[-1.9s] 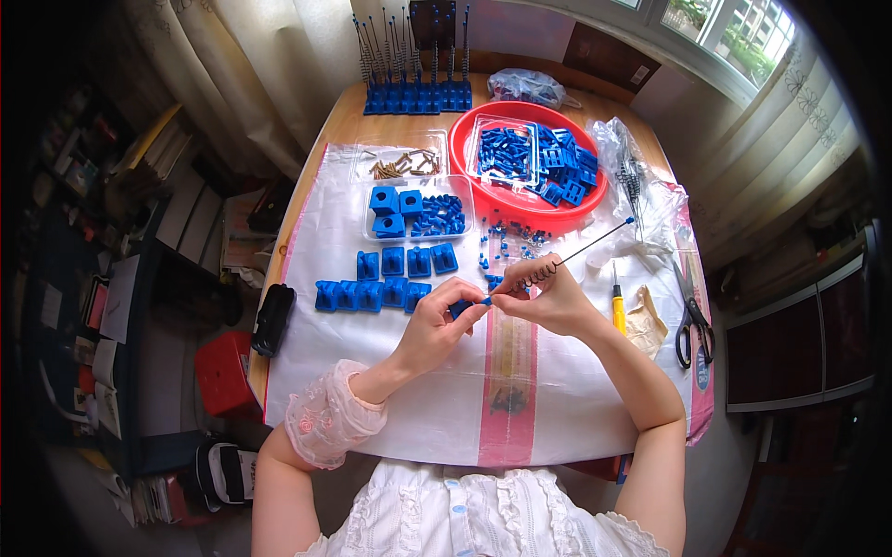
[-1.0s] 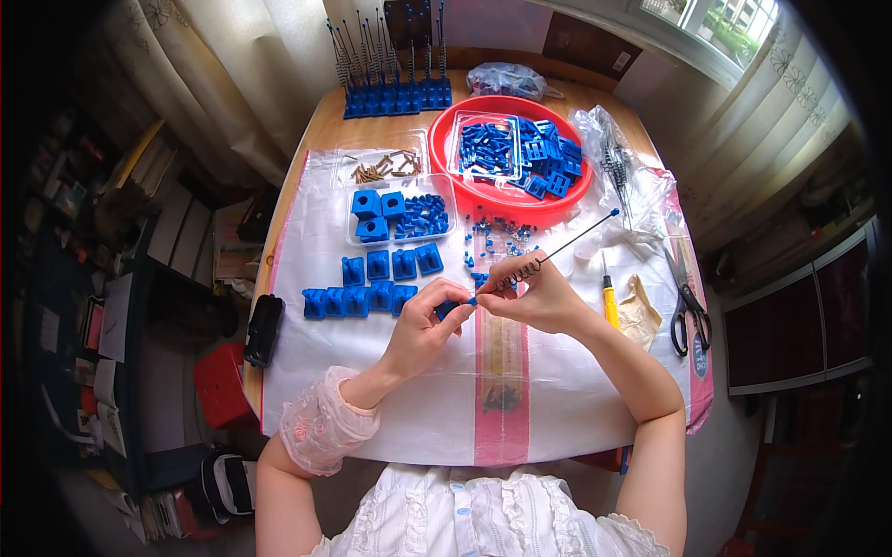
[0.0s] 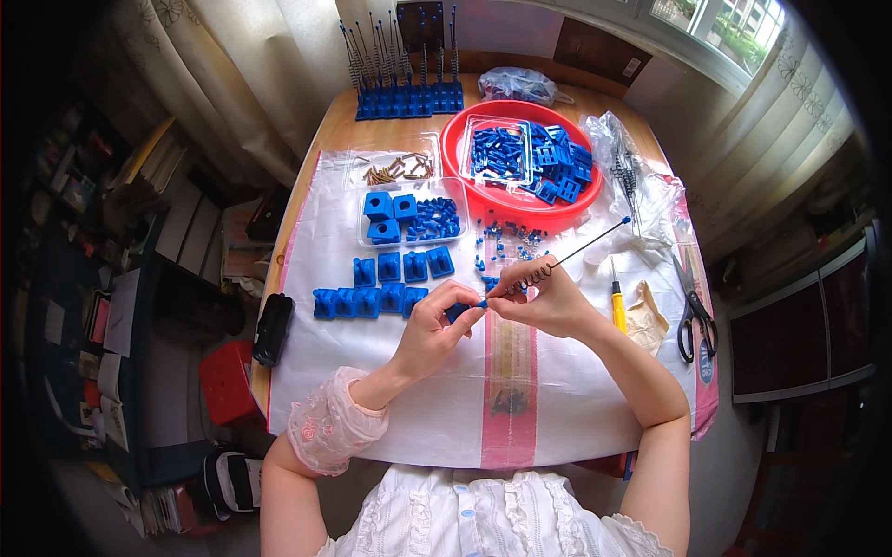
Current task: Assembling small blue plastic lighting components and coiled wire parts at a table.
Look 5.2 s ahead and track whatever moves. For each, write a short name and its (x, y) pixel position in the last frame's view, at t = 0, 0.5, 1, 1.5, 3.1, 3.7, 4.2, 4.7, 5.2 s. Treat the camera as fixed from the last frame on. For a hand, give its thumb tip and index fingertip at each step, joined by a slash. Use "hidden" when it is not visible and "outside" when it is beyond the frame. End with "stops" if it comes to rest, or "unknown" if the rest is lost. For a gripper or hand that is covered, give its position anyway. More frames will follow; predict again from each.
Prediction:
coiled black wire with blue tip: (548, 270) (547, 270) (547, 270) (547, 269) (547, 271) (547, 271) (547, 271) (527, 253) (459, 210)
right hand: (491, 306)/(494, 305) (491, 306)/(494, 305) (491, 306)/(494, 305) (491, 307)/(494, 305) (491, 307)/(495, 307) (491, 307)/(493, 306) (490, 307)/(495, 307) (492, 298)/(492, 297) (510, 274)/(501, 257)

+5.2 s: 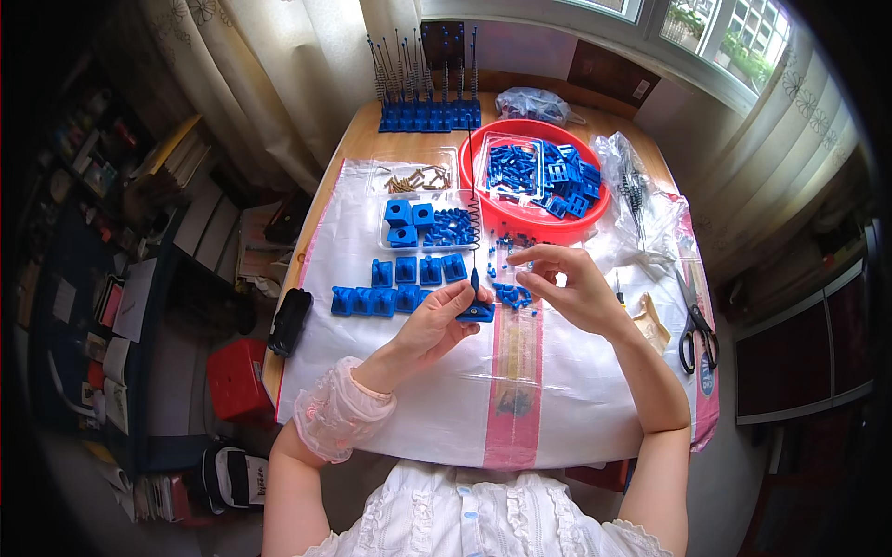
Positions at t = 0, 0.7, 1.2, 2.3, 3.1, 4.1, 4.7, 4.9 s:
blue plastic square base: (477, 309) (384, 243) (345, 217) (370, 219) stops
coiled black wire with blue tip: (474, 216) (352, 164) (327, 166) (348, 173) stops
blue plastic square base: (454, 267) (454, 267) (454, 267) (454, 267) (454, 267) (475, 330) stops
left hand: (465, 286)/(483, 295) (386, 232)/(390, 224) (346, 209)/(342, 203) (368, 216)/(366, 205) (450, 264)/(446, 252) (475, 336)/(472, 326) (471, 329)/(472, 323) (470, 329)/(474, 322)
right hand: (519, 277)/(510, 263) (555, 269)/(544, 247) (548, 287)/(534, 269) (543, 304)/(528, 290) (567, 291)/(548, 275) (482, 347)/(485, 315) (486, 347)/(482, 322) (488, 345)/(490, 321)

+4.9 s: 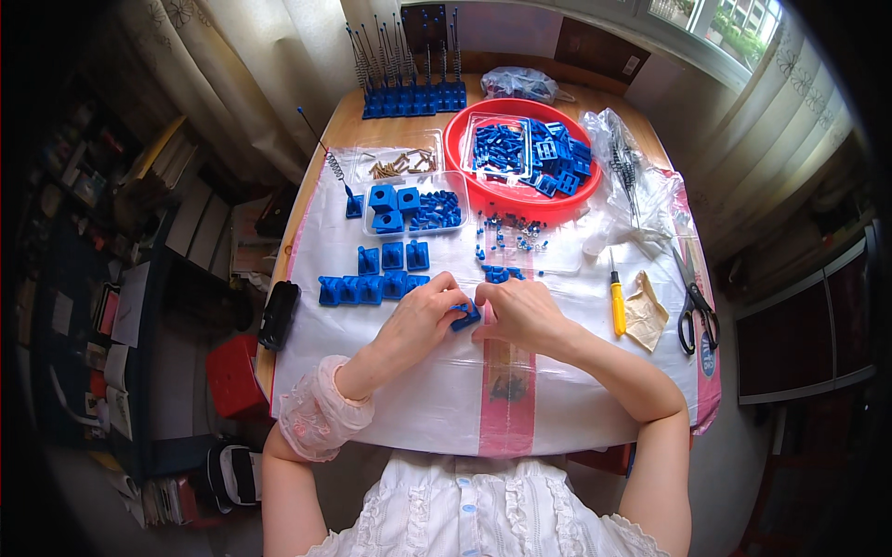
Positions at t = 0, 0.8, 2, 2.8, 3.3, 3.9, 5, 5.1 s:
coiled black wire: hidden hidden hidden (651, 157) (513, 312) (490, 313) (444, 290) (442, 290)
small white glue bottle: hidden hidden (601, 247) (601, 247) (601, 247) (597, 247) (656, 265) (654, 266)
left hand: (462, 314)/(466, 307) (465, 327)/(466, 313) (456, 329)/(453, 297) (486, 337)/(497, 324) (517, 328)/(527, 299) (494, 321)/(498, 306) (447, 289)/(449, 283) (445, 288)/(448, 283)
right hand: (481, 329)/(482, 305) (487, 331)/(479, 309) (653, 258)/(653, 257) (658, 190)/(658, 196) (560, 349)/(559, 342) (593, 256)/(604, 235) (669, 255)/(655, 262) (665, 257)/(652, 263)

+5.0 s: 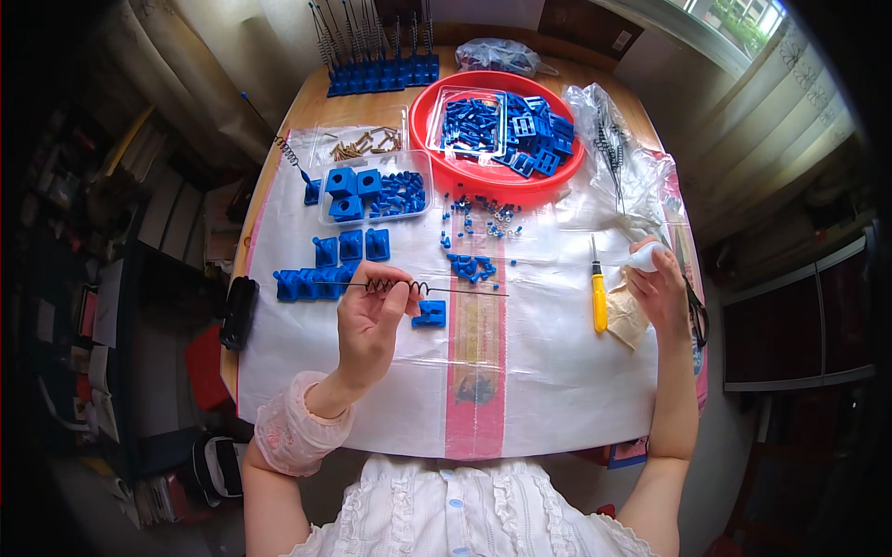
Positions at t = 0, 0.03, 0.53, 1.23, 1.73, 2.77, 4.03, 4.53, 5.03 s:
small white glue bottle: (643, 258) (641, 259) (624, 266) (627, 271) (631, 273) stops
left hand: (402, 286)/(404, 279) (401, 285)/(403, 279) (408, 290)/(414, 286) stops
right hand: (658, 246)/(642, 252) (653, 247)/(638, 253) (630, 258)/(620, 265) (631, 264)/(623, 268) (635, 266)/(627, 269) stops

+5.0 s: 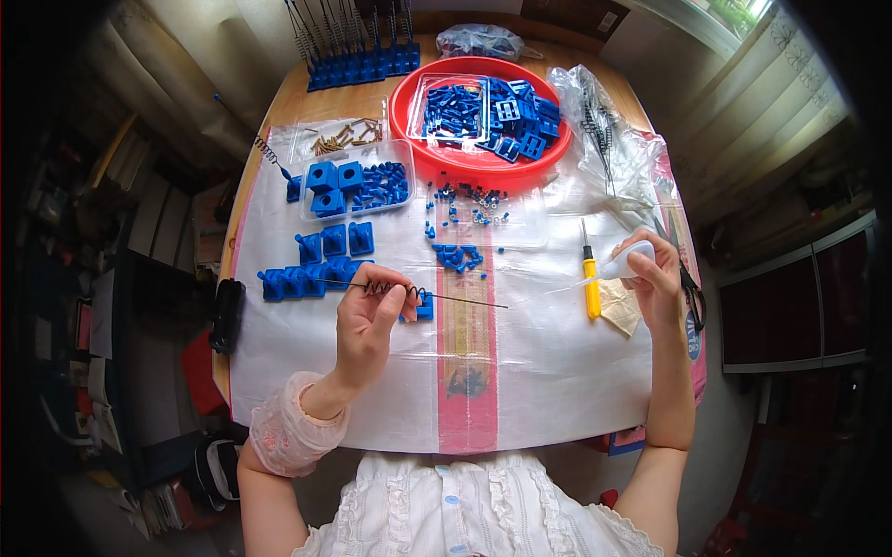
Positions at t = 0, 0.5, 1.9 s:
coiled black wire: (396, 290) (415, 309) (481, 240)
small white glue bottle: (629, 260) (624, 240) (565, 212)
left hand: (396, 287)/(403, 282) (426, 310)/(418, 304) (488, 251)/(478, 243)
right hand: (632, 253)/(626, 254) (628, 243)/(623, 231) (563, 221)/(577, 199)

